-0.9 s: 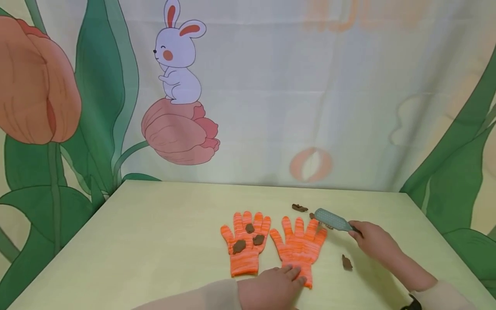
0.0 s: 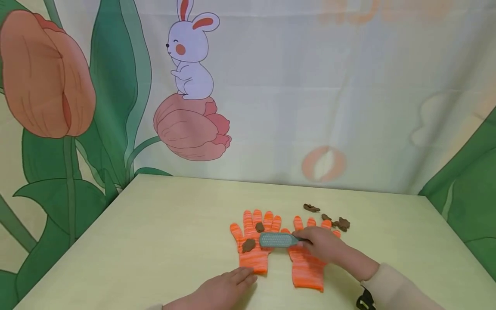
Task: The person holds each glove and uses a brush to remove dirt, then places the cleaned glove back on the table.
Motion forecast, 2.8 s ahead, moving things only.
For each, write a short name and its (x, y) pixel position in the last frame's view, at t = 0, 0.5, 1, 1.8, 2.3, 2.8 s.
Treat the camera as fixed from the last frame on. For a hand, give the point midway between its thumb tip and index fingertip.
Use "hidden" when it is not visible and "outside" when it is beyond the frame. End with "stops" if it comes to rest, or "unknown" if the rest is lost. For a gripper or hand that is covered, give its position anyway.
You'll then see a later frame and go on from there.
teal cleaning brush: (283, 240) (288, 233) (285, 228) (287, 238) (299, 221) (297, 213)
brown dirt clump: (267, 239) (267, 239) (267, 239) (270, 238) (272, 237) (287, 223)
right hand: (283, 233) (290, 225) (287, 222) (290, 225) (294, 220) (292, 215)

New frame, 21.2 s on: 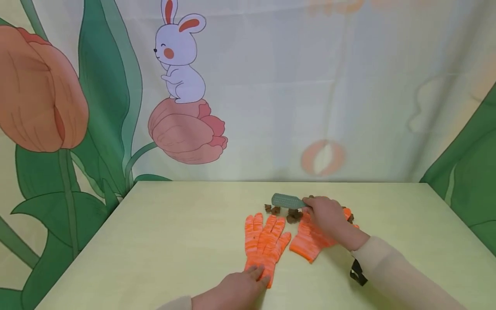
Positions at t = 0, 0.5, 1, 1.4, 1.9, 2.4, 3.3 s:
teal cleaning brush: (292, 202) (296, 211) (306, 197) (331, 213) (354, 222) (346, 227) hidden
orange knit glove: (315, 234) (315, 234) (315, 234) (319, 232) (318, 243) (317, 254) (322, 252)
right hand: (289, 203) (294, 208) (304, 202) (328, 215) (348, 222) (343, 227) unknown

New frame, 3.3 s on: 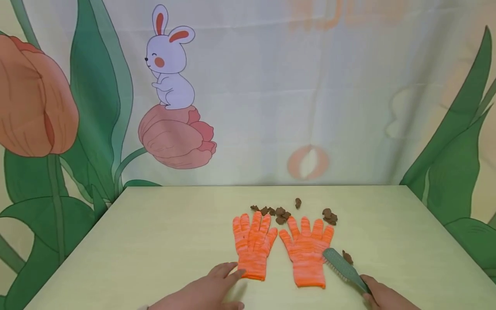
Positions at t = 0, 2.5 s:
left hand: (242, 273) (226, 263)

